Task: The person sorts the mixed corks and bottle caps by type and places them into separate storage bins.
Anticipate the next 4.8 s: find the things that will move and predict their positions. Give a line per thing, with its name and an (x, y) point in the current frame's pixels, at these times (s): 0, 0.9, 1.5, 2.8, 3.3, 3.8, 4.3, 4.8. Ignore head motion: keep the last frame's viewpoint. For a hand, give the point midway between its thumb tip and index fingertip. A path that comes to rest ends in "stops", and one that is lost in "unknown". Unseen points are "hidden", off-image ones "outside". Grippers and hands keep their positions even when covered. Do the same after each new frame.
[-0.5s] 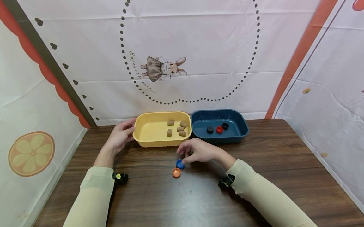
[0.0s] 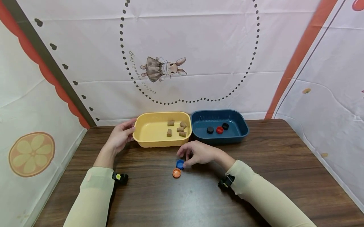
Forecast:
blue bottle cap: (180, 165) (180, 165) (181, 164) (185, 156) (190, 149) (195, 141) (202, 133) (208, 125)
right hand: (178, 162) (178, 166) (178, 164) (183, 157) (188, 150) (193, 141) (199, 134) (206, 125)

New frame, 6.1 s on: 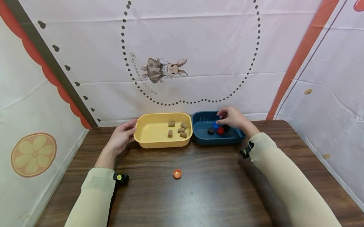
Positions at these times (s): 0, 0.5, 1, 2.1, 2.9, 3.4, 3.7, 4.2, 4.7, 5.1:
right hand: (215, 119) (211, 122) (200, 129) (180, 159) (175, 168) (174, 174) stops

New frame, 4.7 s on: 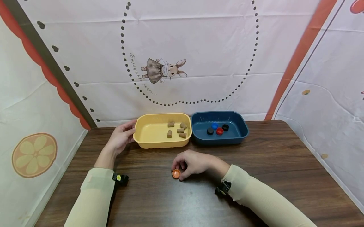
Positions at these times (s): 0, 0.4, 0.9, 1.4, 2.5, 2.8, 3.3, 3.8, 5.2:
orange bottle cap: (176, 174) (176, 174) (178, 170) (181, 162) (194, 137) (198, 131) (201, 124) (203, 123) (202, 131)
right hand: (174, 176) (174, 176) (175, 172) (178, 164) (191, 139) (195, 133) (198, 125) (200, 125) (208, 127)

